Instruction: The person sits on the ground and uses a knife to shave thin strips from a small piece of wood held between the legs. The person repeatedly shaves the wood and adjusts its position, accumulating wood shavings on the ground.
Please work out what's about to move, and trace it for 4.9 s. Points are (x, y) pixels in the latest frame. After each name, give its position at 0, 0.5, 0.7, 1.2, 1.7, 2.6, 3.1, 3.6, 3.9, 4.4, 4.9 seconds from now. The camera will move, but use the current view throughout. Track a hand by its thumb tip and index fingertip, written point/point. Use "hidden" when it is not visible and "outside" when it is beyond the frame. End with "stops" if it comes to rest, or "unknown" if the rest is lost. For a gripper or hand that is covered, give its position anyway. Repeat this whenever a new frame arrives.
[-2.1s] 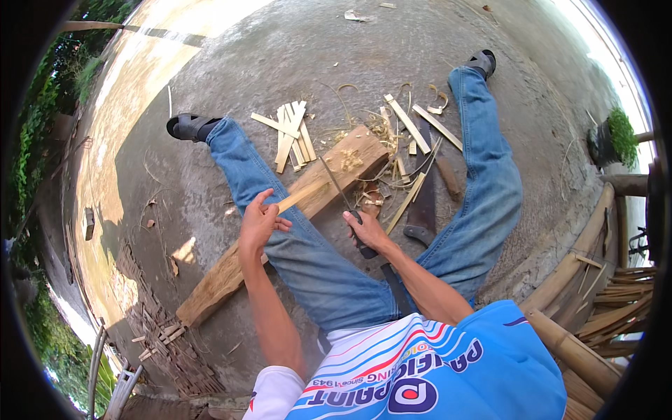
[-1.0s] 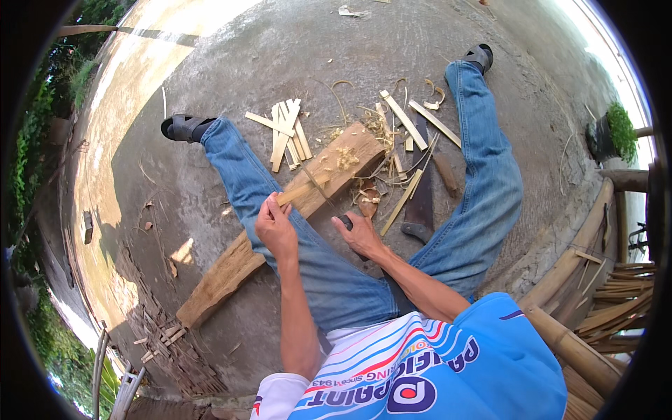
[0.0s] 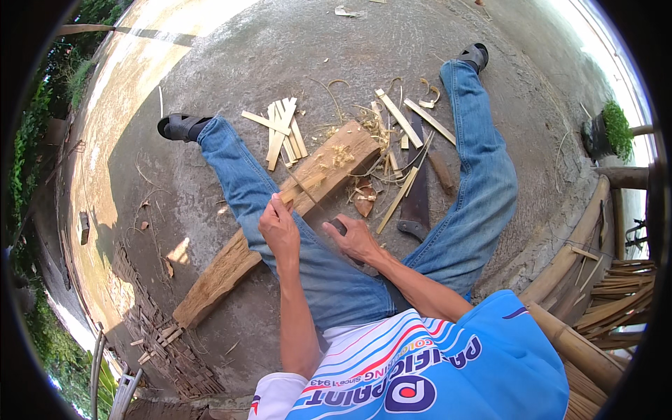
long knife with black handle: (320, 210) (337, 202) (329, 208) (334, 201) (312, 208) (312, 211) (335, 202) (342, 199) (341, 202) (316, 185) (339, 172)
pale flat bamboo strip: (299, 188) (300, 187) (299, 187) (299, 186) (298, 187) (302, 185) (298, 190) (296, 182) (285, 159) (318, 155) (319, 179)
left hand: (276, 193)/(286, 195) (271, 194)/(283, 194) (272, 193)/(285, 192) (272, 195)/(284, 195) (270, 192)/(283, 195) (273, 191)/(285, 196) (273, 193)/(289, 199) (275, 179)/(284, 183) (305, 162)/(311, 159) (316, 187)/(323, 189) (317, 207)/(325, 202)
right hand: (326, 223)/(338, 230) (336, 215)/(347, 223) (333, 223)/(347, 229) (340, 216)/(353, 221) (322, 225)/(334, 230) (322, 229)/(335, 230) (333, 218)/(345, 227) (343, 211)/(353, 221) (337, 219)/(347, 225) (343, 197)/(353, 195) (357, 199)/(364, 199)

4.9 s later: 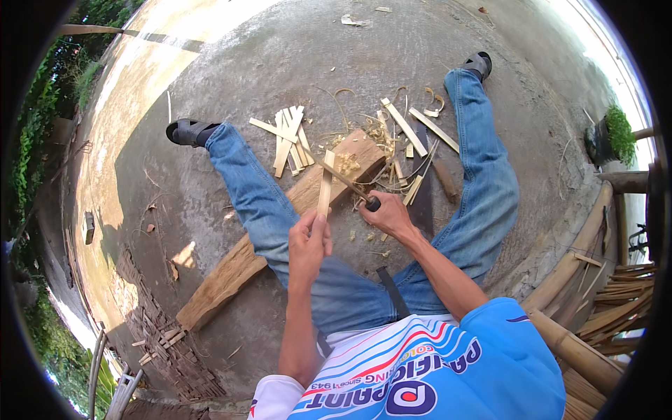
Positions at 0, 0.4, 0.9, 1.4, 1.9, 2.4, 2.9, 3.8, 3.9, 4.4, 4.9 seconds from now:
long knife with black handle: (344, 181) (370, 176) (396, 167) (412, 137) (401, 143) (435, 141) (401, 162) (353, 171) (353, 170) (359, 180) (352, 191)
pale flat bamboo strip: (326, 187) (343, 202) (286, 140) (288, 132) stops
bamboo strip with dark back: (390, 145) (390, 145) (390, 145) (390, 145) (390, 145) (405, 141) (378, 162) (295, 177) (294, 176) (307, 183) (308, 178)
long narrow yellowish bamboo sliver: (407, 197) (407, 197) (407, 197) (407, 197) (407, 197) (400, 197) (408, 211) stops
left hand: (323, 214)/(331, 210) (331, 228)/(337, 223) (287, 161)/(275, 154) (331, 211)/(330, 208) (382, 229)/(373, 228) (388, 228)/(385, 226) (344, 193)/(347, 198) (273, 169)/(272, 162) (272, 168)/(272, 161) (281, 178)/(283, 170) (288, 180)/(286, 176)
right hand: (362, 208)/(369, 207) (373, 201)/(380, 205) (392, 188)/(398, 192) (410, 165)/(420, 163) (405, 174)/(416, 168) (418, 163)/(421, 165) (395, 191)/(405, 184) (347, 173)/(353, 188) (347, 172)/(354, 188) (354, 187)/(359, 197) (350, 206)/(359, 215)

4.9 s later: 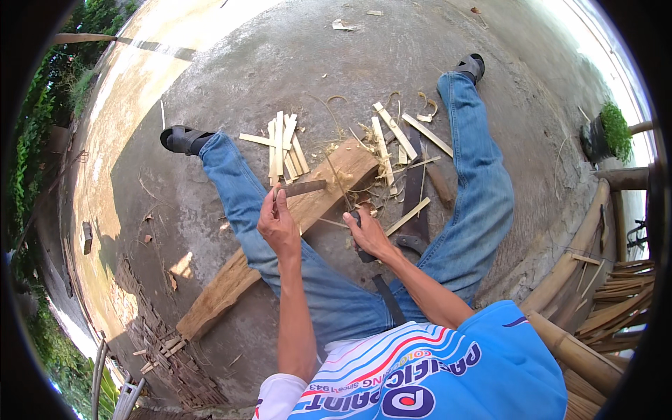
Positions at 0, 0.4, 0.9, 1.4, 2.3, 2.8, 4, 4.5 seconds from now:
long knife with black handle: (345, 199) (332, 217) (347, 212) (337, 212) (342, 208) (329, 181) (371, 164) (349, 128)
bamboo strip with dark back: (300, 189) (300, 192) (304, 191) (296, 188) (292, 177) (318, 163) (341, 202) (341, 195)
left hand: (281, 192)/(278, 188) (278, 196)/(278, 188) (285, 194)/(284, 184) (278, 189)/(272, 183) (291, 173)/(285, 166) (323, 185)/(327, 187) (333, 231)/(335, 216) (354, 212)/(335, 190)
right hand: (344, 215)/(353, 223) (329, 229)/(339, 235) (346, 221)/(357, 232) (334, 223)/(344, 235) (341, 222)/(349, 233) (348, 208)/(361, 205) (374, 188)/(382, 192) (341, 170)/(350, 167)

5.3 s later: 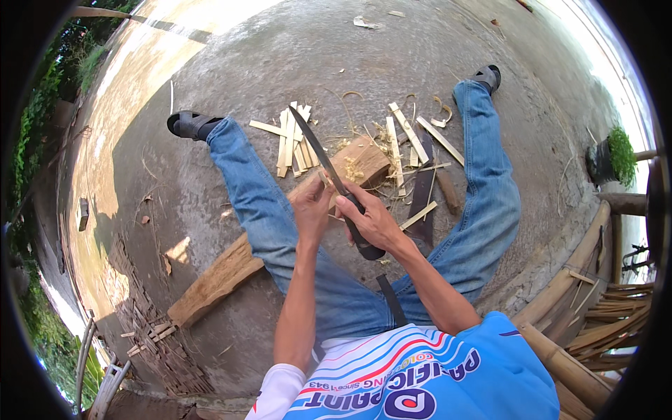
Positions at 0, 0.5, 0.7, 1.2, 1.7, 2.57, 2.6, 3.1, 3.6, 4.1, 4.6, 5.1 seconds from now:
long knife with black handle: (332, 174) (331, 176) (331, 176) (332, 174) (327, 182) (329, 202) (330, 200) (342, 187) (341, 194) (345, 198) (311, 218) (340, 206)
bamboo strip with dark back: (324, 184) (326, 183) (326, 183) (330, 180) (316, 186) (335, 193) (336, 194) (348, 199) (354, 215) (322, 204) (309, 202) (308, 203)
left hand: (332, 185)/(328, 172) (332, 183)/(331, 173) (333, 184)/(332, 173) (337, 185)/(337, 174) (326, 194)/(314, 176) (320, 101)/(303, 81) (311, 99)/(292, 81) (362, 203)/(355, 217) (366, 216)/(358, 227) (301, 215)/(304, 230) (278, 210)/(286, 224) (278, 206)/(285, 221)
right hand: (339, 199)/(334, 180) (340, 199)/(332, 184) (341, 199)/(332, 183) (342, 198)/(337, 172) (337, 205)/(333, 172) (331, 220)/(341, 195) (330, 221)/(340, 198) (360, 229)/(366, 229) (349, 224)/(359, 225) (341, 219)/(350, 225) (321, 240)/(336, 238) (341, 222)/(351, 226)

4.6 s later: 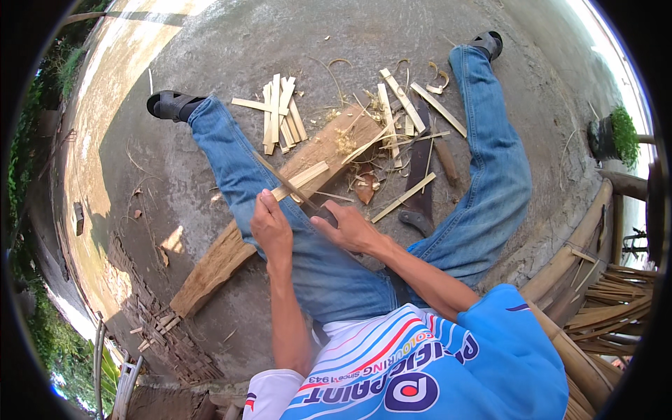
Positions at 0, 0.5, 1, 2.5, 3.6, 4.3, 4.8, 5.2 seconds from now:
long knife with black handle: (301, 197) (332, 181) (306, 200) (334, 150) (291, 192) (305, 188) (322, 185) (332, 185)
bamboo strip with dark back: (298, 182) (297, 183) (298, 182) (325, 165) (283, 174) (281, 171) (277, 165) (278, 165)
left hand: (266, 193)/(276, 207) (265, 189)/(275, 203) (265, 192)/(276, 208) (284, 203)/(305, 204) (259, 174)/(266, 175) (249, 173)/(261, 172) (249, 157)/(262, 165) (252, 159)/(263, 166)
right hand: (314, 220)/(329, 216) (334, 199)/(345, 202) (319, 222)/(331, 216) (317, 168)/(320, 173) (304, 219)/(315, 217) (313, 210)/(326, 212) (319, 197)/(330, 209) (331, 195)/(342, 210)

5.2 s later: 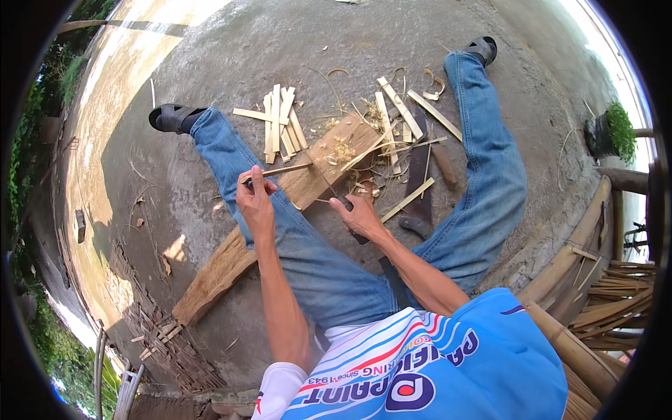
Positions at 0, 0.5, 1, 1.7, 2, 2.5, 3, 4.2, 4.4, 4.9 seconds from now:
long knife with black handle: (333, 191) (309, 197) (317, 191) (341, 187) (373, 168) (353, 155) (333, 156) (330, 164) (325, 150) (342, 169)
bamboo strip with dark back: (279, 171) (280, 171) (276, 170) (277, 165) (285, 154) (318, 158) (324, 159) (326, 165) (321, 159) hidden
left hand: (254, 166)/(264, 173) (256, 166)/(266, 173) (252, 167)/(263, 176) (254, 158)/(259, 160) (274, 148)/(272, 140) (327, 158)/(322, 145) (331, 163)/(327, 154) (334, 168)/(331, 153) (332, 160)/(324, 140) (339, 74)/(324, 46)
right hand: (331, 201)/(343, 215) (317, 216)/(330, 216) (325, 206)/(340, 215) (343, 197)/(349, 213) (373, 176)/(370, 194) (355, 182)/(352, 161) (341, 177)/(329, 163) (337, 186)/(333, 152) (338, 181)/(334, 143) (344, 194)/(343, 164)

